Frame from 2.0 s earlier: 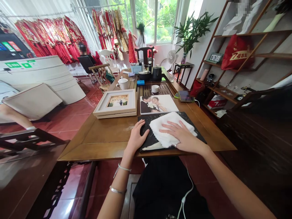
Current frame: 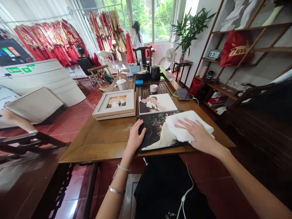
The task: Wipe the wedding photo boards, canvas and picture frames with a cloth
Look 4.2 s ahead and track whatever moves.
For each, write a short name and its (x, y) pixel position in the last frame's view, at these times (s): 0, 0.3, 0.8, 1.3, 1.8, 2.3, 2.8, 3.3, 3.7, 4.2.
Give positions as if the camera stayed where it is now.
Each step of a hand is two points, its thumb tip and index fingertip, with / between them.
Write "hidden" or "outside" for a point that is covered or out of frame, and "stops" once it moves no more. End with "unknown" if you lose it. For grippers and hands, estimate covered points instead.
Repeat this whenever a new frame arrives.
white cleaning cloth: (189, 126) (194, 137) (180, 109) (190, 139) (179, 119) (174, 122) (180, 129) (169, 116) (174, 144) (173, 117)
right hand: (193, 140)/(175, 126) (203, 154)/(180, 137) (175, 116)/(172, 108) (196, 154)/(176, 138) (181, 131)/(167, 120) (177, 135)/(162, 124) (187, 146)/(167, 133) (169, 126)/(157, 117) (184, 158)/(161, 147) (173, 128)/(161, 118)

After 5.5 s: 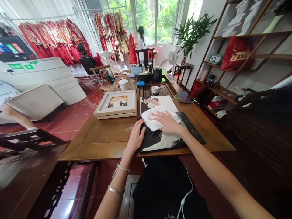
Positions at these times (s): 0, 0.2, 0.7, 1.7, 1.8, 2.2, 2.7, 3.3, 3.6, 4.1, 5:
white cleaning cloth: (159, 118) (157, 121) (163, 142) (185, 117) (188, 124) (192, 135) (181, 115) (184, 141) (181, 122) (170, 124) (169, 115)
left hand: (145, 127)/(146, 121) (143, 126)/(140, 117) (140, 125)/(141, 120) (145, 128)/(146, 122) stops
right hand: (161, 128)/(150, 120) (157, 133)/(145, 125) (173, 159)/(150, 148) (186, 129)/(174, 119) (192, 137)/(176, 125) (200, 150)/(179, 137) (183, 125)/(171, 116) (190, 155)/(171, 143) (185, 134)/(169, 124) (174, 137)/(159, 127) (170, 125)/(158, 117)

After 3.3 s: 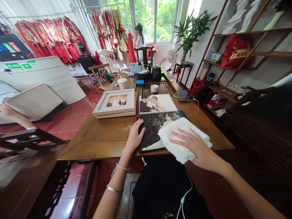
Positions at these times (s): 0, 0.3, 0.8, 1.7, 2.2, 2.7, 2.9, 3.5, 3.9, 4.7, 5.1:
white cleaning cloth: (183, 139) (181, 121) (169, 123) (168, 114) (172, 143) (161, 115) (160, 117) (175, 136) (158, 117) (180, 141) (179, 112)
right hand: (189, 154)/(170, 142) (185, 133)/(169, 123) (174, 135)/(158, 126) (169, 124)/(158, 115) (180, 159)/(158, 146) (164, 125)/(151, 117) (162, 128)/(150, 119) (183, 152)/(161, 139) (161, 128)/(149, 120) (193, 157)/(168, 146) (182, 122)/(171, 112)

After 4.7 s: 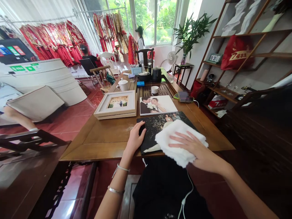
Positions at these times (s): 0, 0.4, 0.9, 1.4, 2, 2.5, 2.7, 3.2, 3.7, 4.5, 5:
white cleaning cloth: (180, 142) (179, 113) (186, 134) (173, 119) (169, 142) (171, 140) (179, 137) (209, 128) (211, 147) (204, 128) (202, 133)
dark wedding photo board with white back: (171, 132) (171, 132) (171, 132) (171, 132) (171, 132) (164, 133) (159, 128) (175, 111) (162, 129) (163, 132) (164, 133)
right hand: (194, 158)/(169, 147) (182, 123)/(171, 113) (194, 150)/(173, 137) (177, 131)/(162, 122) (174, 159)/(157, 146) (172, 146)/(162, 142) (175, 143)/(170, 138) (192, 117)/(200, 109) (215, 142)/(211, 134) (210, 124)/(208, 121) (207, 128)/(204, 125)

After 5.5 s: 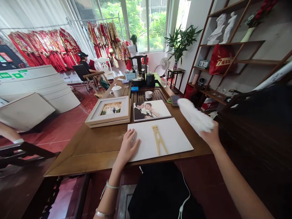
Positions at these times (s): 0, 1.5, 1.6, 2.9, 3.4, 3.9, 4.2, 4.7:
white cleaning cloth: (195, 116) (171, 122) (171, 129) (169, 139) (170, 130) (160, 135) (168, 153) (157, 124)
right hand: (193, 122)/(196, 113) (171, 131)/(162, 123) (173, 139)/(160, 129) (173, 151)/(157, 139) (171, 140)/(160, 130) (163, 147)/(150, 138) (172, 168)/(157, 158) (158, 134)/(147, 125)

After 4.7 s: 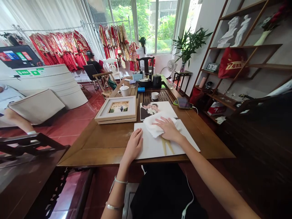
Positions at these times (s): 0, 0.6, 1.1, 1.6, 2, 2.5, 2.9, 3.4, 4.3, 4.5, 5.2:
white cleaning cloth: (162, 124) (165, 157) (158, 126) (160, 142) (162, 142) (150, 129) (158, 153) (184, 130) (193, 151) (186, 139) (185, 142)
left hand: (142, 138)/(144, 130) (139, 136)/(143, 130) (139, 137)/(144, 130) (138, 137)/(141, 132) (138, 137)/(142, 132) (139, 134)/(136, 124) (136, 133)/(141, 129) (143, 138)/(145, 132) stops
right hand: (163, 134)/(152, 125) (173, 172)/(155, 161) (160, 136)/(149, 127) (165, 156)/(150, 144) (171, 154)/(156, 146) (150, 140)/(137, 131) (162, 170)/(142, 157) (184, 141)/(172, 130) (200, 167)/(181, 152) (189, 149)/(176, 138) (192, 158)/(174, 143)

